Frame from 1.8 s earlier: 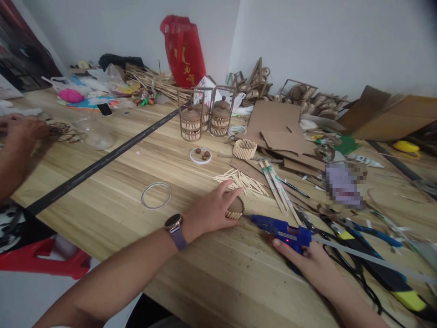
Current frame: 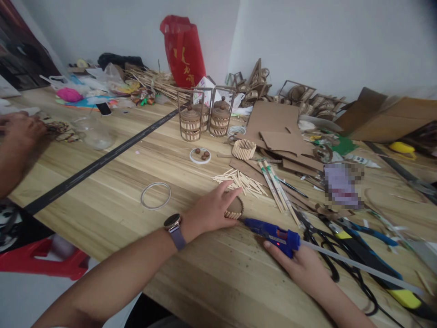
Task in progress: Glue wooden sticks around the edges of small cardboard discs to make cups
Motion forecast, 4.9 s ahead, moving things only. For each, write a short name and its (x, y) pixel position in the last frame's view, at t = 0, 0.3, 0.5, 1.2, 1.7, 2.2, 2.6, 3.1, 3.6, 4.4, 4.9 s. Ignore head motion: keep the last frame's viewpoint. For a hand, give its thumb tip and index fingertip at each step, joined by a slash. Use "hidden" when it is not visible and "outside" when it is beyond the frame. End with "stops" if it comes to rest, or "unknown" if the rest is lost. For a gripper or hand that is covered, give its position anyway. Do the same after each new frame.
blue hot glue gun: (276, 236) (277, 237) (277, 236) (284, 234) (279, 253) stops
short wooden stick: hidden hidden hidden hidden hidden hidden (250, 197) (251, 202) (245, 212) hidden hidden
right hand: (264, 241)/(258, 234) (264, 241)/(258, 236) (264, 241)/(259, 235) (271, 239)/(267, 236) (273, 260)/(290, 277) (258, 193)/(255, 196) (257, 202)/(251, 195) (256, 204)/(251, 205) (252, 212)/(245, 216) (244, 217)/(233, 210) (245, 218)/(233, 214)

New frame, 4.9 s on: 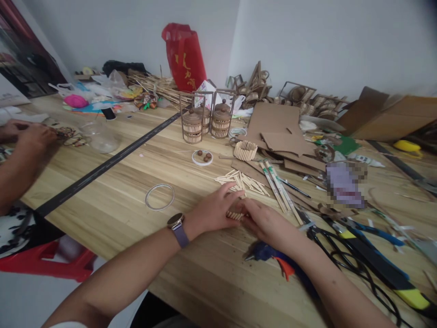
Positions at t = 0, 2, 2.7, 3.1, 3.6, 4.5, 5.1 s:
blue hot glue gun: (273, 253) (311, 225) (290, 233) (285, 234) (281, 234) (280, 235) (286, 231)
right hand: (248, 218)/(236, 214) (303, 243)/(301, 235) (273, 239)/(268, 233) (269, 239)/(263, 233) (267, 239)/(261, 235) (267, 240)/(261, 236) (270, 234)/(266, 232)

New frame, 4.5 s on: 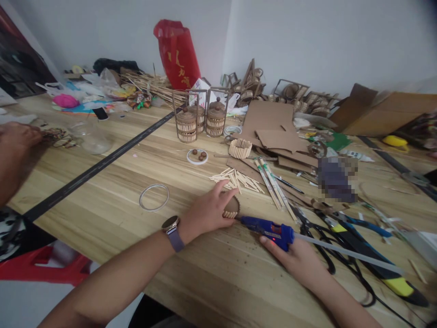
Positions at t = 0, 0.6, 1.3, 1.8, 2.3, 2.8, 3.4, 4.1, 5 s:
blue hot glue gun: (272, 231) (278, 227) (275, 240) stops
short wooden stick: hidden hidden hidden hidden (253, 201) (239, 215) (237, 215) (237, 216) hidden
right hand: (261, 236)/(256, 232) (264, 230)/(261, 229) (275, 224)/(290, 241) (251, 188)/(248, 191) (259, 205)/(251, 201) (241, 214)/(242, 217) (239, 215)/(241, 219) (240, 216)/(239, 220) (287, 259)/(287, 255)

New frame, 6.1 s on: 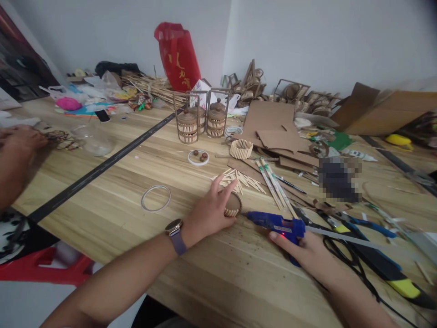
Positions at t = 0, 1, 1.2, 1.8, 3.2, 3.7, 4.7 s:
blue hot glue gun: (282, 227) (275, 229) (274, 229) (274, 230) (276, 226) (279, 248) (275, 250)
right hand: (267, 232)/(265, 231) (262, 235)/(258, 236) (262, 234)/(258, 235) (262, 235)/(258, 235) (263, 229)/(260, 230) (278, 251)/(279, 267) (253, 191)/(253, 191)

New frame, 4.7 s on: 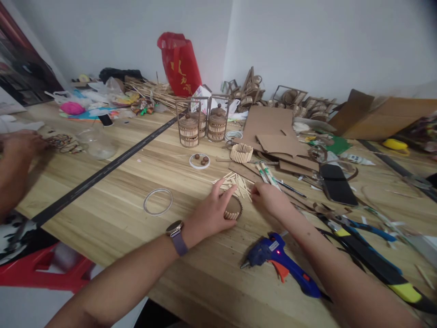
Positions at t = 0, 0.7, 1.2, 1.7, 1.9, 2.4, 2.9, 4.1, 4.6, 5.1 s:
short wooden stick: hidden (253, 202) (255, 207) (253, 207) (249, 214) (238, 217) (239, 217) hidden hidden hidden
right hand: (253, 194)/(253, 194) (263, 204)/(257, 205) (262, 209)/(255, 205) (258, 210)/(256, 214) (253, 215)/(249, 217) (243, 218)/(239, 221) (242, 215)/(237, 220) (252, 214)/(250, 216) (291, 270)/(289, 265) (295, 255)/(291, 249)

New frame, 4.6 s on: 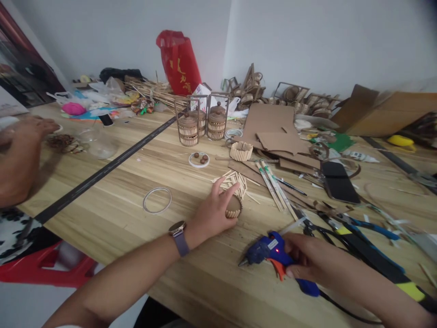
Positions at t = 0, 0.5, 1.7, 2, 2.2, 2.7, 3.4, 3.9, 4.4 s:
blue hot glue gun: (275, 251) (276, 243) (277, 229) (276, 229) stops
right hand: (290, 268)/(288, 263) (295, 254)/(290, 248) (265, 234)/(264, 237) (264, 234)/(259, 234) stops

